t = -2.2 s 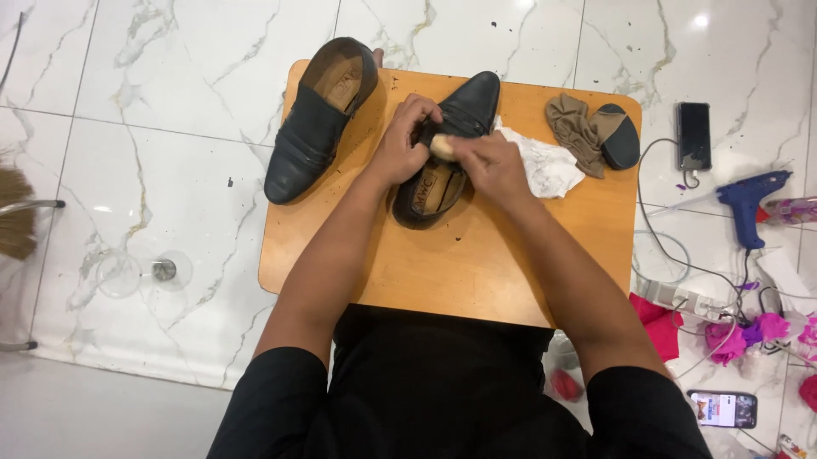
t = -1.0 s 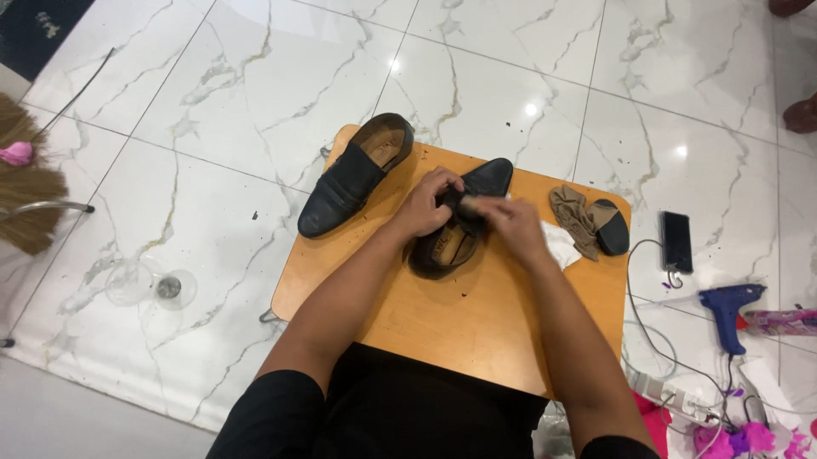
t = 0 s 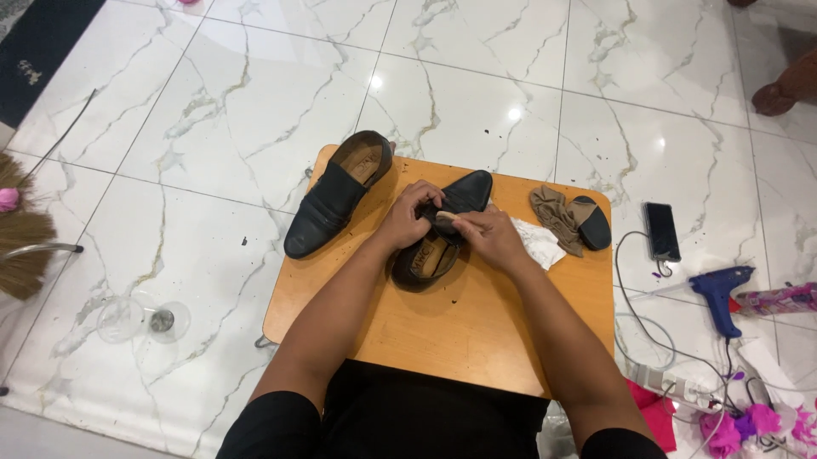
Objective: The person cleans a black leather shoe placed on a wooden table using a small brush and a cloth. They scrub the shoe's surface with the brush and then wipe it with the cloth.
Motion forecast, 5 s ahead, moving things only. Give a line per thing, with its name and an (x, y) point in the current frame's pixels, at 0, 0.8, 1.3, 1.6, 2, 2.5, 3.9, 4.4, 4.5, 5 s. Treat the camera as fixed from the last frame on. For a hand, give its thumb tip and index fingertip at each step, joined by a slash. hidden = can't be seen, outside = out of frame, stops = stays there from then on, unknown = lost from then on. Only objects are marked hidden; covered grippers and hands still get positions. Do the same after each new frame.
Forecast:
small wooden shoe brush: (452, 221) (449, 217) (465, 204) (450, 216) (452, 224) (447, 222) (474, 202) (441, 232) (468, 207) (445, 222)
right hand: (458, 223)/(451, 222) (450, 224)/(445, 215) (463, 209)/(458, 208) (455, 221)/(448, 215) (455, 227)/(447, 225) (454, 229)/(447, 220) (473, 210)/(475, 204) (446, 239)/(440, 231) (469, 217)/(468, 213) (449, 231)/(443, 223)

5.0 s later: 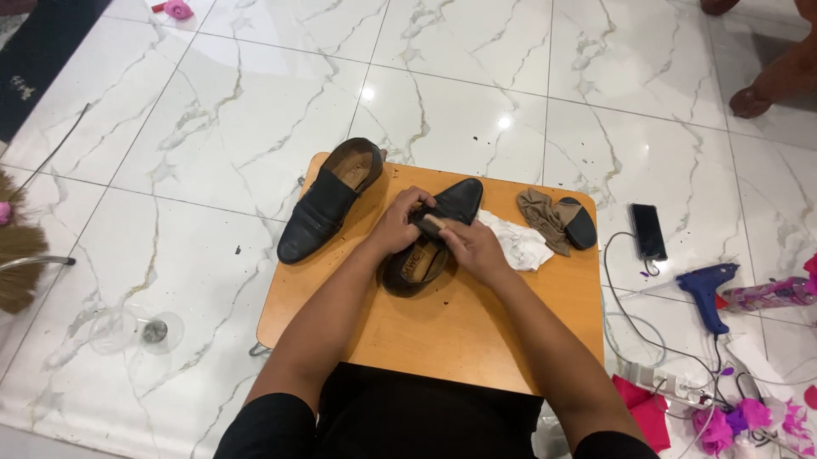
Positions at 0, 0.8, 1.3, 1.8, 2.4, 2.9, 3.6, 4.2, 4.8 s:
small wooden shoe brush: (438, 226) (459, 210) (449, 214) (471, 213) (450, 237) (469, 217) (464, 217) (469, 210) (476, 266)
left hand: (422, 223)/(433, 205) (421, 224)/(430, 205) (418, 226)/(430, 205) (417, 237)/(431, 228) (415, 243)/(429, 230) (415, 242)/(428, 228) (418, 245)/(432, 230) (418, 245)/(437, 228) (416, 237)/(434, 219)
right hand: (442, 235)/(436, 226) (458, 224)/(456, 218) (458, 238)/(451, 225) (475, 214)/(485, 229) (464, 242)/(473, 254) (485, 223)/(490, 233) (493, 224)/(498, 237) (489, 223)/(494, 236) (497, 288)/(499, 283)

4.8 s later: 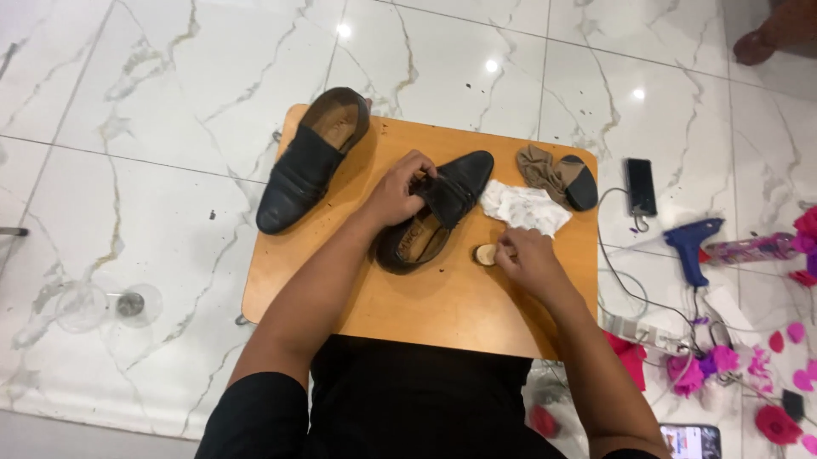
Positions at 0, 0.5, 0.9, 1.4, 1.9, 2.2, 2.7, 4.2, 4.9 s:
black leather loafer: (435, 212) (443, 214) (456, 216) (456, 216) (456, 216) (456, 216) (456, 216) (444, 215) (448, 220)
small wooden shoe brush: (493, 254) (513, 244) stops
tan cloth: (546, 172) (541, 171) (492, 179) (512, 196) (506, 200) (503, 197) (491, 174) (468, 173) (436, 184)
left hand: (414, 200)/(434, 179) (422, 203)/(442, 183) (490, 203)/(483, 171) (465, 153)/(488, 166) (480, 191)/(490, 192) (461, 154)/(471, 195) (507, 176)/(503, 193) (432, 212)/(411, 152) (427, 229)/(399, 214)
right hand: (499, 252)/(501, 245) (527, 170)/(534, 167) (512, 179)/(521, 174) (566, 173)/(573, 161) (529, 186)/(546, 196) (548, 180)/(555, 186) (511, 193)/(488, 183) (463, 223)/(440, 167) (470, 182)/(450, 181)

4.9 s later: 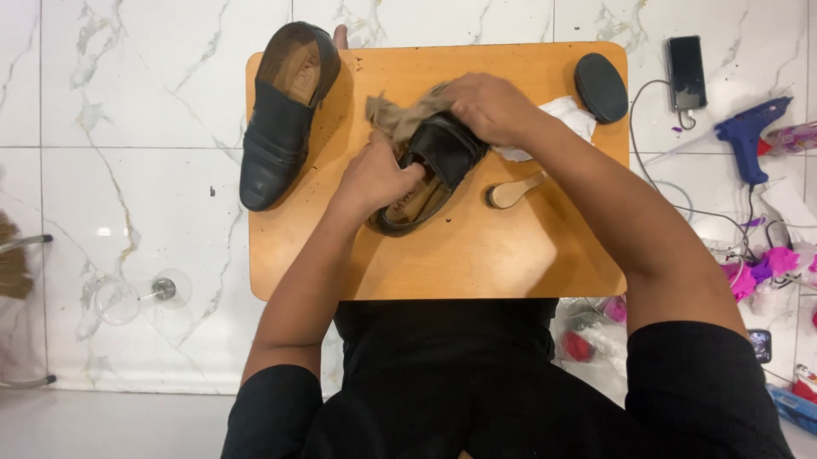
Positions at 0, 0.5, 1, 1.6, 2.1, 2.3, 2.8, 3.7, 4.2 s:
black leather loafer: (437, 156) (426, 145) (421, 125) (418, 125) (424, 116) (421, 122) (425, 109) (415, 123) (421, 122)
tan cloth: (415, 112) (471, 69) (412, 105) (446, 50) (389, 108) (420, 78) (410, 102) (403, 86) (433, 25)
left hand: (415, 170)/(381, 154) (397, 158)/(389, 125) (410, 180)/(385, 137) (416, 158)/(387, 135) (411, 165)/(389, 149) (411, 157)/(390, 140) (408, 159)/(389, 138) (410, 154)/(383, 123) (408, 159)/(389, 139)
right hand: (455, 103)/(434, 102) (504, 50)/(490, 61) (417, 174)/(383, 156) (459, 101)/(438, 66) (435, 162)/(395, 134) (448, 120)/(408, 81) (431, 167)/(383, 142) (438, 127)/(399, 82) (467, 54)/(430, 31)

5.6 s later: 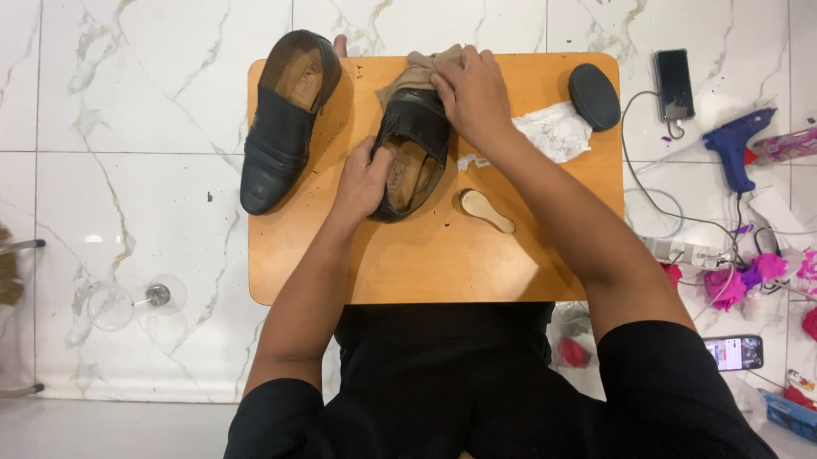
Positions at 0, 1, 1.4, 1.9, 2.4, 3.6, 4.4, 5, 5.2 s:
black leather loafer: (416, 134) (416, 132) (420, 115) (404, 105) (396, 104) (398, 143) (397, 102) (425, 99) (428, 104)
tan cloth: (424, 73) (438, 78) (457, 35) (427, 71) (410, 101) hidden (420, 169) (454, 187) (451, 204)
left hand: (388, 151)/(387, 161) (385, 150)/(387, 157) (381, 152)/(403, 140) (387, 154)/(394, 136) (371, 145)/(395, 141) (429, 155)/(396, 146) (425, 146)/(434, 151) (451, 194)/(397, 100) (438, 200)/(411, 111)
right hand: (437, 76)/(436, 66) (456, 69)/(432, 39) (503, 20)/(461, 21) (438, 86)/(443, 35) (435, 104)/(432, 80) (352, 53)/(347, 24) (380, 209)/(402, 147) (450, 141)/(451, 144) (457, 157)/(451, 162)

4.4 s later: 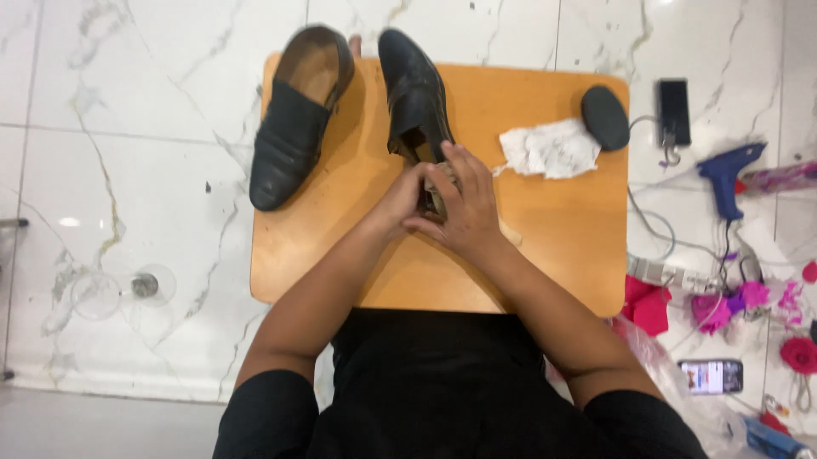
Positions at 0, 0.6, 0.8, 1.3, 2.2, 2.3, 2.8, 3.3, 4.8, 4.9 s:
black leather loafer: (416, 117) (452, 118) (453, 123) (459, 114) (454, 105) (441, 113) (447, 109) (448, 103) (464, 105) (452, 110)
tan cloth: (440, 185) (472, 206) (467, 222) (411, 175) (415, 138) (426, 132) (408, 139) (429, 149) (419, 151) (464, 93)
left hand: (441, 162)/(446, 167) (468, 211)/(424, 116) (454, 216)/(437, 128) (425, 197)/(425, 119) (407, 202)/(408, 130) (409, 205)/(396, 126) (417, 191)/(386, 119) (413, 191)/(390, 121) (438, 189)/(399, 121) (436, 188)/(402, 120)
right hand: (396, 220)/(425, 162) (474, 160)/(471, 163) (477, 176)/(469, 181) (419, 200)/(416, 196) (427, 163)/(405, 141) (441, 141)/(425, 114) (414, 165)/(404, 149) (418, 124)/(435, 136) (419, 155)/(421, 160) (461, 94)/(472, 97)

